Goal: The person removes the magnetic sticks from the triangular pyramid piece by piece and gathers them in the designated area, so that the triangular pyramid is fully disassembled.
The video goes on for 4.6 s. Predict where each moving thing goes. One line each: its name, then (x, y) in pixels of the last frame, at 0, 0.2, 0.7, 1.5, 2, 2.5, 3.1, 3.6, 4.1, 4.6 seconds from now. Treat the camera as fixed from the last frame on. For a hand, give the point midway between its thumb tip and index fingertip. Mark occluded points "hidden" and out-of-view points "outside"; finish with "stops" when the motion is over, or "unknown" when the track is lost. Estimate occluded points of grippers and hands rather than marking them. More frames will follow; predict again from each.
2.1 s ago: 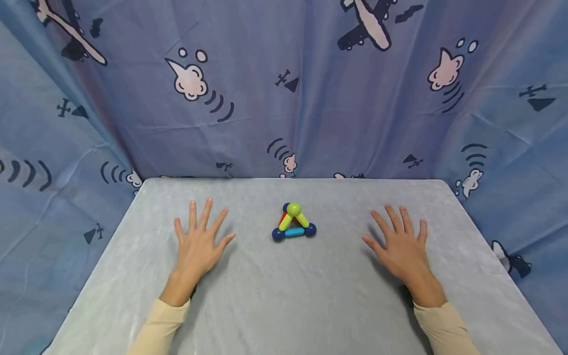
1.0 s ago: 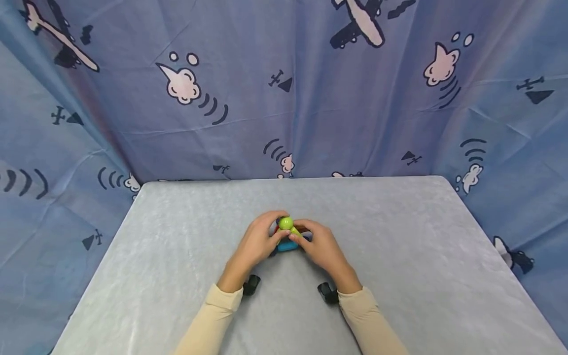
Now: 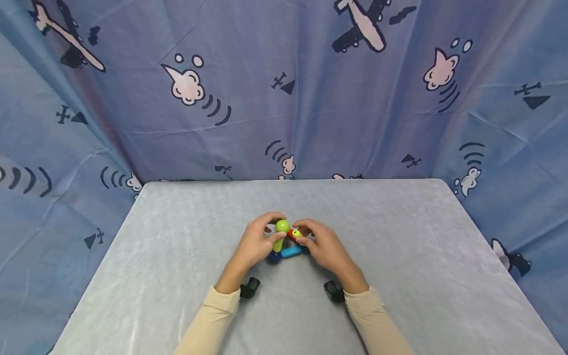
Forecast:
magnetic stick and ball frame: (290, 248) (291, 247) (291, 246) (288, 245) (294, 247) (294, 247) (294, 247) (290, 248) (288, 259) (289, 261)
lime green ball: (282, 227) (280, 228) (272, 229) (254, 233) (253, 245) (254, 248) stops
lime green magnetic stick: (278, 244) (277, 245) (273, 245) (264, 247) (268, 254) (268, 255) (268, 256) (273, 256) stops
lime green magnetic stick: hidden hidden hidden (267, 231) (268, 238) stops
left hand: (296, 225) (293, 226) (285, 227) (267, 233) (265, 246) (266, 247) stops
right hand: (304, 233) (307, 234) (324, 238) (335, 245) (342, 247) (341, 249) (336, 248) (304, 240) (278, 240) (277, 242)

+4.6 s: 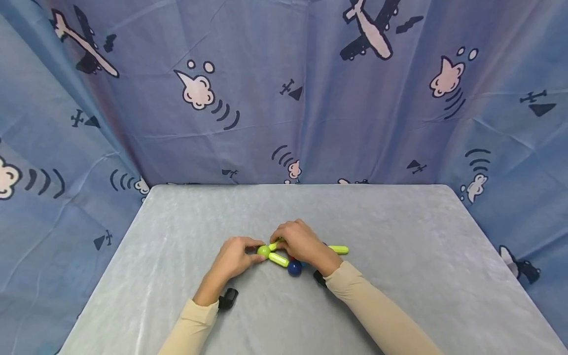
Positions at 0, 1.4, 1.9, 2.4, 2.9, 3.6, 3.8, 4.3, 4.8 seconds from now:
magnetic stick and ball frame: (295, 264) (313, 243) (303, 252) (309, 251) (310, 251) (310, 251) (311, 250) stops
lime green ball: (264, 251) (266, 253) (267, 254) (268, 254) (267, 254) (262, 249) (258, 241) (253, 224) (255, 211)
lime green magnetic stick: (275, 246) (283, 245) (283, 245) (285, 245) (287, 245) (290, 241) stops
left hand: (276, 251) (278, 253) (279, 252) (279, 253) (278, 252) (275, 248) (270, 240) (266, 223) (266, 210)
right hand: (283, 246) (286, 262) (318, 245) (335, 249) stops

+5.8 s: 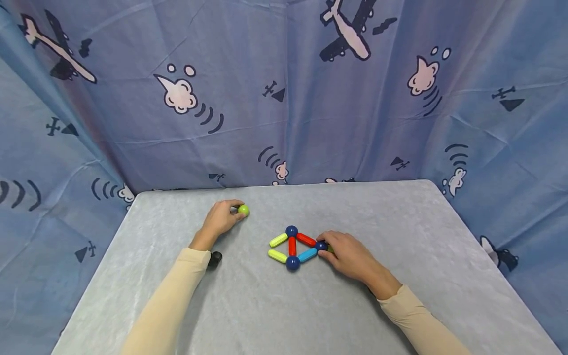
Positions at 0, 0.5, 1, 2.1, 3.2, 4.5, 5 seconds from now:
lime green magnetic stick: (278, 256) (278, 256) (278, 256) (277, 259) (275, 262) (272, 260) (257, 246)
left hand: (255, 208) (256, 209) (256, 208) (288, 261) (287, 264) (282, 261) (267, 248)

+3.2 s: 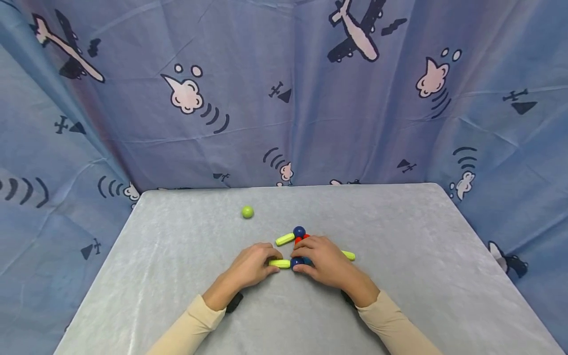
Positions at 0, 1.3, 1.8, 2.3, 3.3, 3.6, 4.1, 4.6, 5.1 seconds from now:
lime green magnetic stick: (280, 263) (276, 261) (261, 247) (238, 227) stops
left hand: (291, 265) (286, 262) (271, 249) (249, 229) (246, 229) (246, 228) (247, 229) (250, 220) (296, 235)

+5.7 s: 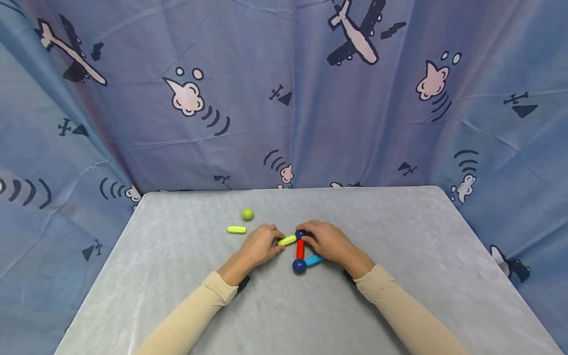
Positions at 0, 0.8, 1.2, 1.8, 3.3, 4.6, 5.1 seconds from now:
lime green magnetic stick: (287, 241) (287, 240) (283, 241) (263, 239) (234, 236) stops
left hand: (295, 243) (293, 243) (289, 243) (269, 241) (239, 237) stops

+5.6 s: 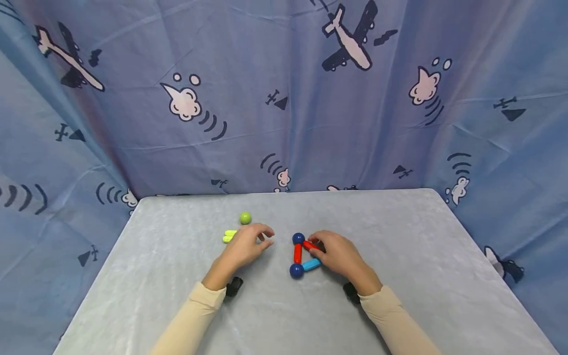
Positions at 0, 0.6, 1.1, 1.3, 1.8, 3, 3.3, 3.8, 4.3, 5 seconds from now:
magnetic stick and ball frame: (304, 255) (305, 256) (304, 258) (304, 260) (301, 264) (301, 265) (300, 264) (300, 264) (284, 263) (282, 264)
left hand: (282, 238) (310, 238) (307, 239) (303, 240) (285, 246) (275, 263) stops
right hand: (318, 246) (321, 250) (321, 250) (322, 250) (328, 252) (336, 257) (335, 256) (327, 255) (287, 261) (283, 265)

